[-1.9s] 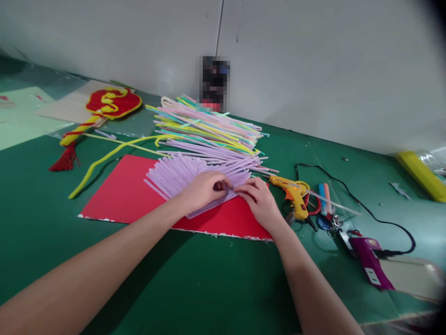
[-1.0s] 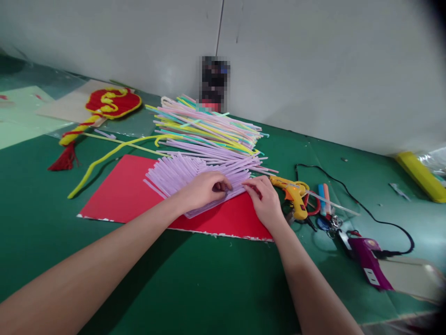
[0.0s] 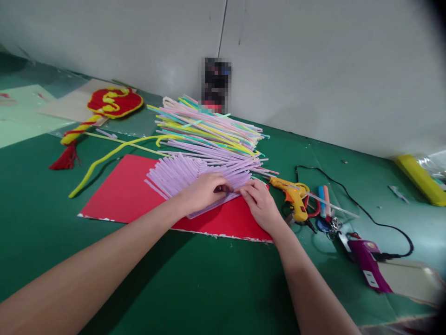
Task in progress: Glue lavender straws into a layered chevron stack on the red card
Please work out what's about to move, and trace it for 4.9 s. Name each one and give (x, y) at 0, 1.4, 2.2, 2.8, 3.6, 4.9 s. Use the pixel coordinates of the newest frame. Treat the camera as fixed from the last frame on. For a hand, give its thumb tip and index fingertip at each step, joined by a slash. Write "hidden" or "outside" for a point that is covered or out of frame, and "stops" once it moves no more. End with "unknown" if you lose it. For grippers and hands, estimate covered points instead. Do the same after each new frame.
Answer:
right hand: (243, 191)/(234, 193) (246, 190)/(244, 190) (241, 194)/(236, 193) (241, 194)/(237, 193) (241, 193)/(239, 190) (245, 190)/(244, 189)

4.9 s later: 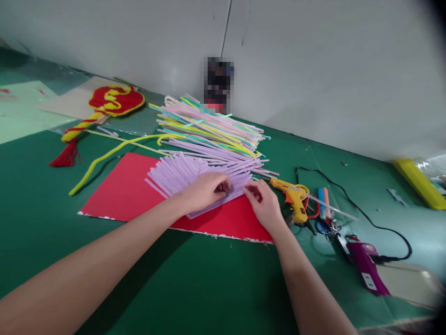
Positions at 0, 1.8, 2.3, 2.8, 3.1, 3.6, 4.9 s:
yellow hot glue gun: (293, 195) (291, 192) (287, 179) (238, 182) (264, 181) (257, 181) (262, 187)
right hand: (246, 191)/(244, 189) (292, 196)/(299, 201) (284, 191)/(289, 191) (225, 194)/(248, 188) (244, 190)/(261, 188) (243, 187)/(252, 191) (237, 184)/(230, 186)

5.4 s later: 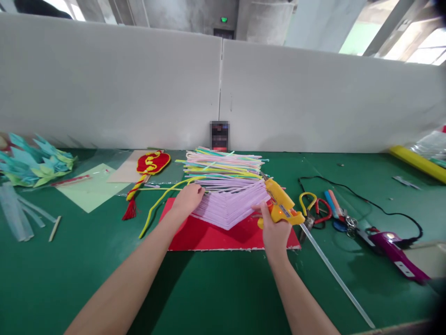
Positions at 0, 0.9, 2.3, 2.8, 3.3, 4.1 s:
lavender chevron straw stack: (229, 206) (233, 213) stops
left hand: (202, 189)/(202, 197) (225, 191)/(229, 192) (231, 192)/(230, 196) (232, 194)/(235, 187) (223, 189)/(224, 198) (223, 191)/(222, 190)
right hand: (262, 202)/(257, 208) (265, 204)/(261, 212) stops

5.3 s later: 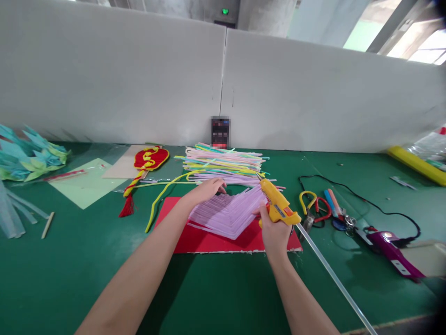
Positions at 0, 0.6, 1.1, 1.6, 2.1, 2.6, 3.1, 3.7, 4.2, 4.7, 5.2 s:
yellow hot glue gun: (278, 202) (279, 202) (279, 203) (278, 203) (278, 202) (278, 203) (278, 202) (278, 202) (278, 202) (277, 201) (268, 215)
left hand: (223, 181)/(227, 188) (226, 183)/(229, 191) (225, 183)/(227, 191) (226, 178)/(228, 187) (224, 172)/(223, 186) (233, 181)/(227, 198) (225, 180)/(224, 192) (224, 183)/(226, 188) (224, 190)/(228, 191) (222, 194)/(228, 193) (222, 197)/(228, 195)
right hand: (261, 204)/(257, 212) (262, 203)/(258, 212) (261, 204)/(257, 212) (261, 204)/(258, 212) (262, 203)/(258, 212) (261, 203)/(258, 212) (261, 203)/(257, 212) (261, 203)/(257, 212) (261, 203)/(257, 213) (260, 203)/(257, 213) (250, 215)/(246, 216)

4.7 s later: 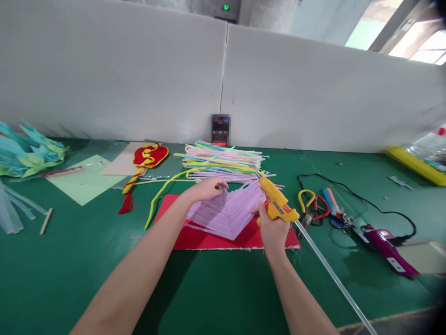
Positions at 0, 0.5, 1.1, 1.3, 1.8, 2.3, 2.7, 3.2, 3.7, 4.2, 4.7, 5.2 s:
lavender chevron straw stack: (226, 212) (222, 211) (223, 203) (224, 199) (233, 179) (234, 187) (234, 181) (231, 177) (219, 202) (219, 217) (213, 209) (217, 214)
yellow hot glue gun: (276, 199) (267, 213) (275, 199) (289, 201) (281, 199) (286, 198) (288, 198) (291, 188) (275, 189) (265, 200) (276, 195) (267, 194)
left hand: (221, 192)/(228, 191) (221, 194)/(228, 193) (216, 190)/(227, 184) (214, 188)/(227, 181) (220, 172)/(227, 163) (234, 184)/(233, 182) (237, 181)/(238, 176) (233, 181)/(234, 177) (220, 247)/(201, 266) (228, 189)/(227, 192) (219, 186)/(215, 190) (224, 192)/(224, 189)
right hand: (259, 201)/(256, 211) (249, 212)/(245, 213) (257, 202)/(253, 206) (266, 198)/(259, 202) (260, 200)/(259, 203) (263, 201)/(266, 205) (265, 200)/(268, 207) (266, 191)/(266, 196) (255, 198)/(256, 203) (245, 210)/(241, 214) (254, 200)/(253, 205) (248, 201)/(248, 204)

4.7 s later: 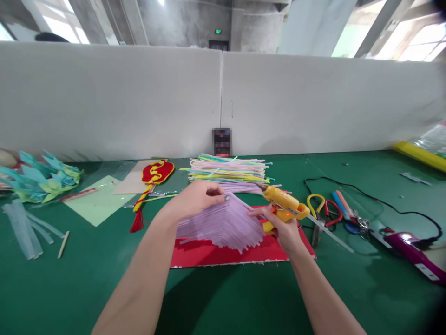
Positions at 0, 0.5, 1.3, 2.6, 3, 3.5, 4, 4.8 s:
lavender chevron straw stack: (223, 222) (227, 227) (220, 211) (217, 208) (218, 209) (223, 217) stops
yellow hot glue gun: (284, 204) (275, 203) (268, 202) (270, 192) (270, 192) (289, 189) (283, 191) (267, 195)
left hand: (227, 199)/(223, 203) (232, 205)/(232, 201) (222, 193)/(226, 174) (220, 193)/(224, 175) (222, 193)/(228, 179) (223, 196)/(231, 181) (228, 197)/(234, 180) (230, 200)/(239, 183)
right hand: (263, 211)/(262, 215) (257, 212)/(257, 214) (262, 204)/(265, 216) (259, 207)/(272, 206) (257, 207)/(268, 207) (272, 200)/(281, 199) (266, 204)/(277, 204) (263, 209)/(270, 209)

